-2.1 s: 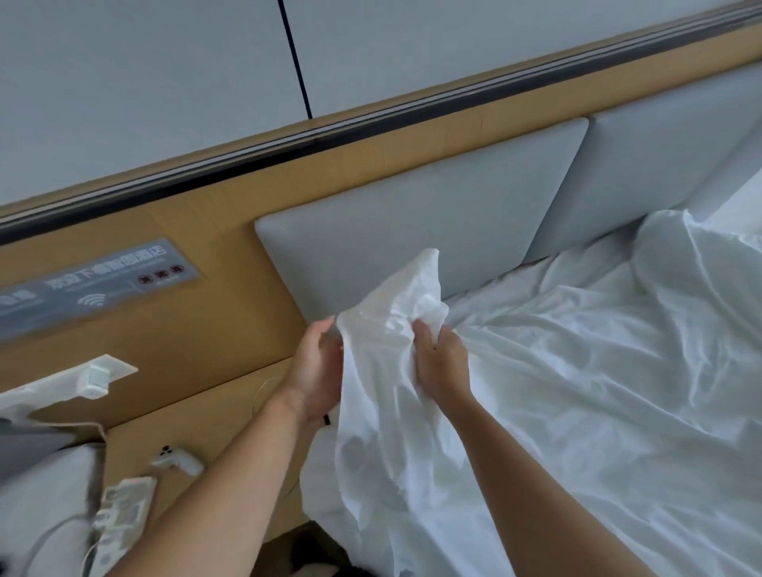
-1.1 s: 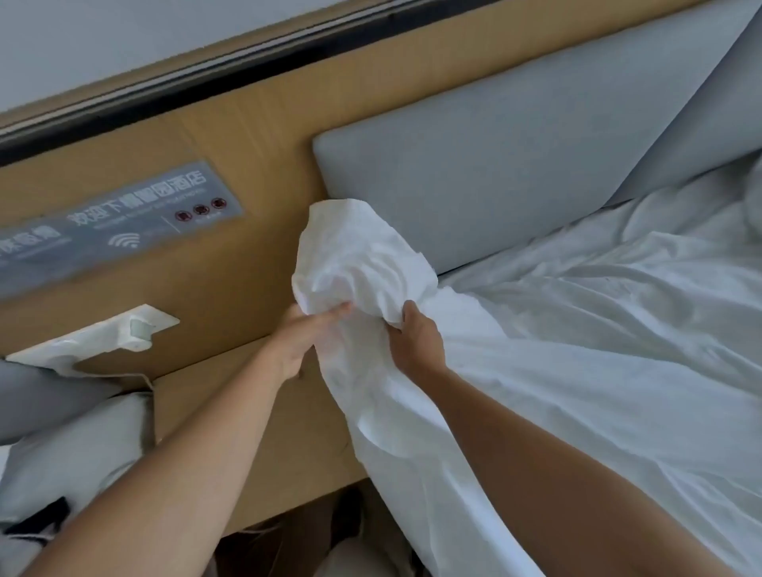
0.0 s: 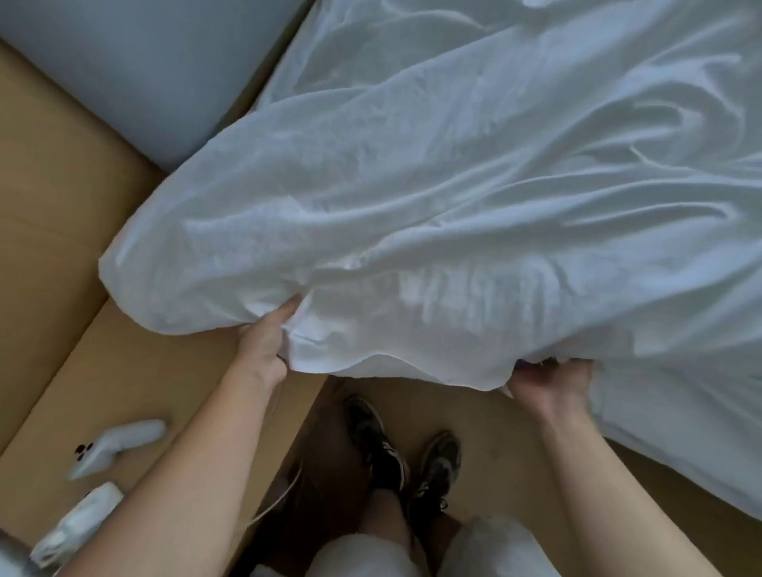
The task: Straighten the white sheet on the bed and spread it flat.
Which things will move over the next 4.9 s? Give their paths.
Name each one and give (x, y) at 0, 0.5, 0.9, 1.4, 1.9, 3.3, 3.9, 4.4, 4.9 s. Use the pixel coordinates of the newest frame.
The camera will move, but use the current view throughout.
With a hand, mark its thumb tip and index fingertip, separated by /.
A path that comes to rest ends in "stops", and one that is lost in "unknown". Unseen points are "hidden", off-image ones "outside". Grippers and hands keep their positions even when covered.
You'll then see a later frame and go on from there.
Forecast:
white sheet (duvet cover): (476, 202) (524, 227) (520, 248) (526, 262) (544, 248) (626, 292) (575, 275) (618, 243) outside
left hand: (310, 293)/(301, 298) (272, 304)/(300, 315) (268, 324)/(285, 312) (326, 333)/(337, 318) (467, 351)/(467, 334) (487, 495)/(502, 428) (523, 446)/(532, 433) (642, 407)/(624, 389) (712, 364)/(684, 347)
right hand: (574, 326)/(536, 325) (562, 296)/(554, 286) (583, 423)/(572, 419) (549, 446)/(563, 430) (540, 432)/(543, 405) (753, 399)/(668, 357) (693, 406)/(674, 389) outside/(752, 385) outside

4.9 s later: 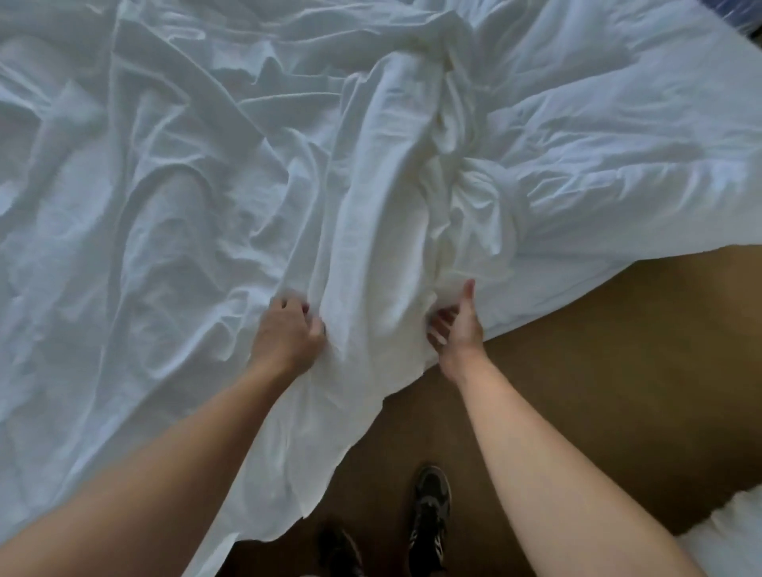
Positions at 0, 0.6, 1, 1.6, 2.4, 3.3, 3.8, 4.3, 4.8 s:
white sheet (duvet cover): (214, 238) (302, 138) (326, 128) (358, 117) (297, 154) (288, 159) (337, 133) (386, 119) (427, 135)
white quilted duvet: (619, 119) (631, 61) (633, 45) (655, 6) (617, 59) stops
left hand: (316, 314)/(306, 314) (413, 239)/(409, 188) (444, 216)/(444, 216) (466, 193)/(476, 200) (330, 247)/(330, 209) (389, 258)/(387, 236) (363, 254)/(378, 251) (410, 279)/(415, 265) (539, 244)/(544, 194)
right hand: (464, 275)/(438, 292) (581, 141)/(588, 136) (480, 181)/(483, 200) (478, 204)/(483, 205) (515, 203)/(502, 207) (403, 251)/(404, 240) (506, 225)/(510, 234) (639, 132)/(648, 174) (635, 199)/(601, 216)

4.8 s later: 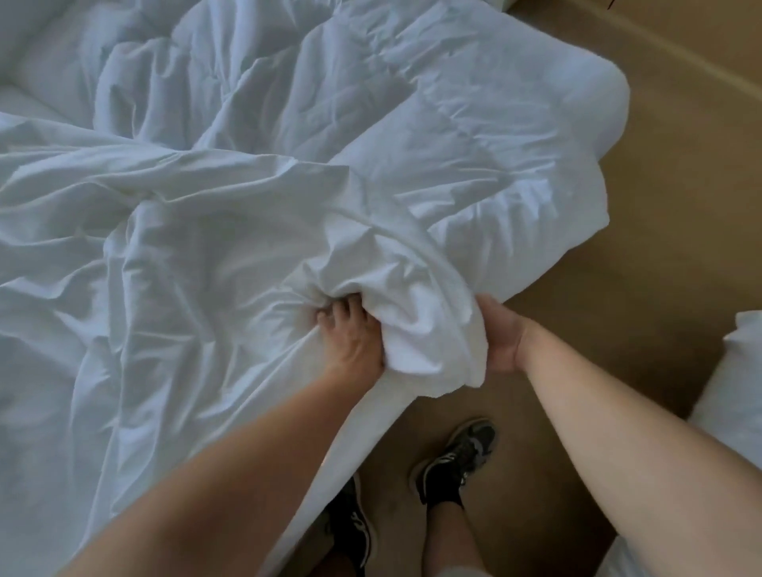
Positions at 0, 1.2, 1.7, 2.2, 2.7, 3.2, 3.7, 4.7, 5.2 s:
white sheet (duvet cover): (179, 321) (185, 276) (183, 171) (260, 108) (279, 202) (289, 202) (231, 191) (307, 243) (296, 230)
white quilted duvet: (357, 107) (357, 107) (357, 107) (357, 107) (357, 107) (357, 107) (363, 3) (334, 70) (239, 5)
left hand: (381, 346)/(365, 291) (278, 167)/(280, 198) (281, 128)/(289, 120) (387, 54)/(393, 68) (462, 281)/(443, 244) (413, 223)/(434, 221) (296, 167)/(286, 166) (440, 211)/(440, 209) (362, 88)/(365, 122)
right hand: (436, 300)/(416, 321) (428, 148)/(427, 192) (386, 112)/(399, 134) (436, 79)/(438, 118) (485, 190)/(470, 217) (478, 219)/(461, 212) (430, 207)/(424, 212) (536, 197)/(534, 209) (517, 110)/(515, 126)

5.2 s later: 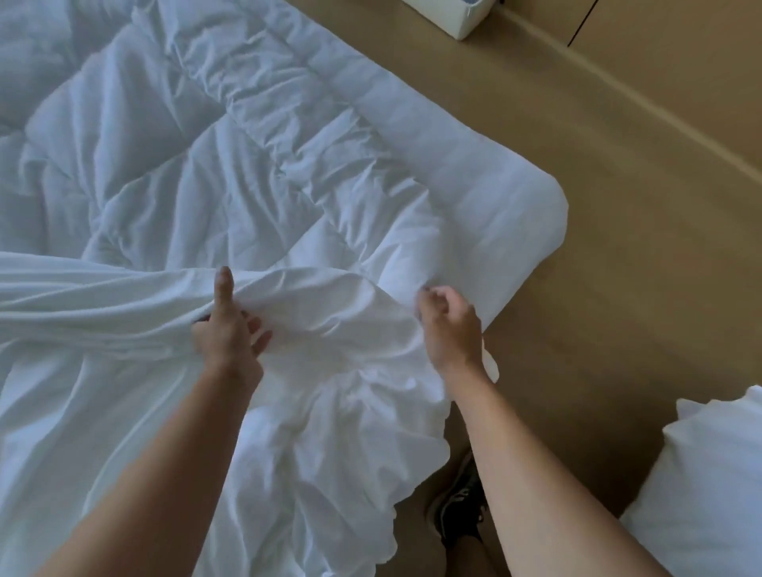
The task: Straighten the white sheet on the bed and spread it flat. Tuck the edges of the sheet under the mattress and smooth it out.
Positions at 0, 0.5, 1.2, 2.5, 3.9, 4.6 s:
white sheet (duvet cover): (179, 393) (93, 311) outside stops
left hand: (229, 267)/(241, 295) (257, 203)/(267, 200) outside/(717, 49) unknown
right hand: (417, 291)/(417, 303) (382, 237)/(390, 242) outside unknown

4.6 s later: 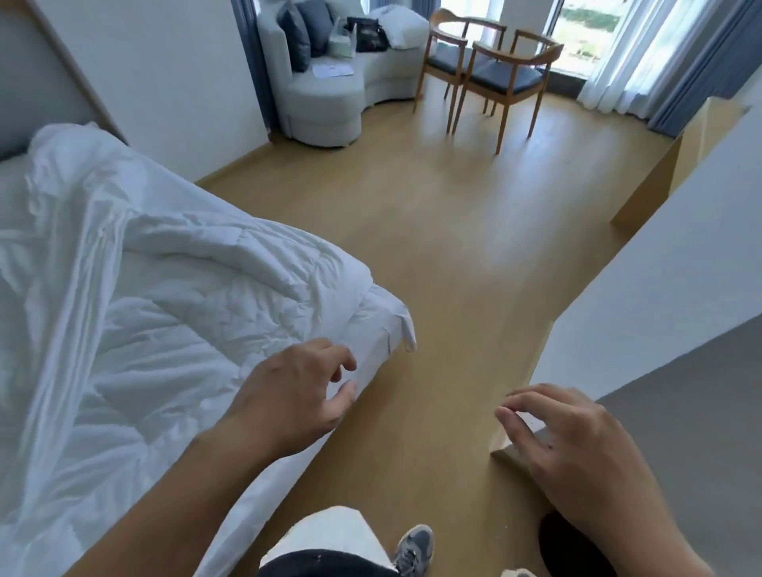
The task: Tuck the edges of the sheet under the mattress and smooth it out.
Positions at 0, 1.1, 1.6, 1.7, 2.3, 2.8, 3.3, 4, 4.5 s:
white sheet (duvet cover): (60, 262) (60, 262) (60, 262) (60, 262) (60, 262) (60, 262) (60, 262) (48, 228) (41, 225)
left hand: (359, 380)/(356, 368) (387, 123)/(384, 127) (392, 82)/(388, 84) (382, 80)/(378, 82) (245, 79)/(241, 82) (183, 123)/(184, 121) (128, 207)/(129, 208) (107, 201)/(101, 210) (97, 204)/(98, 224)
right hand: (502, 418)/(502, 423) (470, 73)/(470, 105) (431, 58)/(431, 67) (416, 59)/(416, 68) (276, 45)/(277, 52) (190, 79)/(193, 86) (109, 159)/(124, 179) (74, 191)/(80, 194) (95, 188)/(94, 192)

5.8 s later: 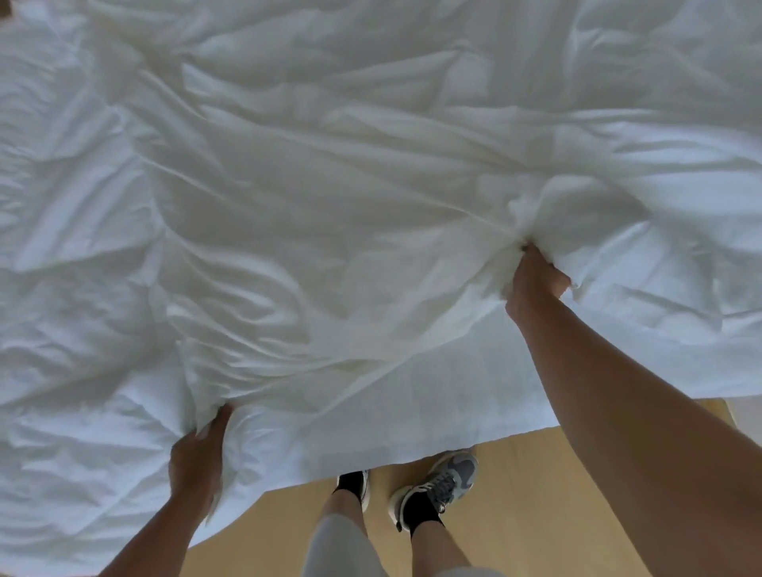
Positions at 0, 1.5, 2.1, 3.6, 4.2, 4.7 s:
white sheet (duvet cover): (429, 178) (390, 211) (359, 225) (381, 207) (363, 234) (380, 239)
white quilted duvet: (83, 309) (80, 357) stops
left hand: (230, 403)/(223, 427) (194, 447)/(236, 456) (148, 502)/(141, 524) (183, 308)/(185, 300) (152, 218)/(150, 218) (198, 267)/(192, 272)
right hand: (524, 243)/(529, 258) (245, 355)/(276, 377) (275, 385)/(285, 389) (286, 307)/(310, 303) (230, 141)/(253, 152) (267, 263)/(282, 220)

